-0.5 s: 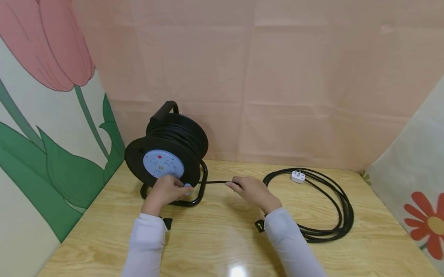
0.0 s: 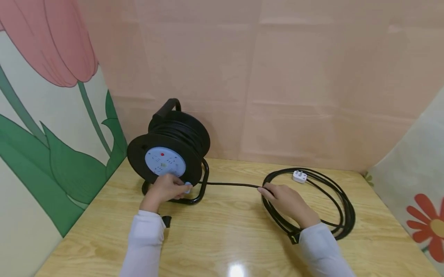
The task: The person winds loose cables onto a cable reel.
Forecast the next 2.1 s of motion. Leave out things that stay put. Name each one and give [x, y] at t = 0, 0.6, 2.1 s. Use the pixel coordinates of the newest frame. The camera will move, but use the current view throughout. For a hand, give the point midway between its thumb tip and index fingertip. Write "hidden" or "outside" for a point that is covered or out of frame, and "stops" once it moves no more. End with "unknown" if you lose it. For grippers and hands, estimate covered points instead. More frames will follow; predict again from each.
left hand: [199, 189] [198, 189] [186, 193]
right hand: [272, 194] [318, 200] [317, 184]

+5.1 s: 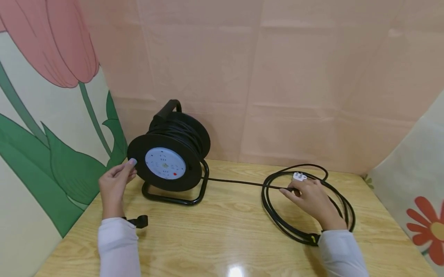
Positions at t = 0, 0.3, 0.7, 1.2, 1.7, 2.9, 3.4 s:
left hand: [145, 163] [143, 159] [142, 151] [144, 149] [146, 145] [166, 141] [171, 141]
right hand: [296, 193] [296, 194] [299, 193] [298, 192] [294, 193] [286, 193] [286, 193]

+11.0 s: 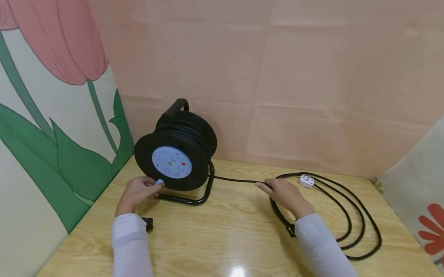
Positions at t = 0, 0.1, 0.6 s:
right hand: [274, 191] [279, 194] [307, 203]

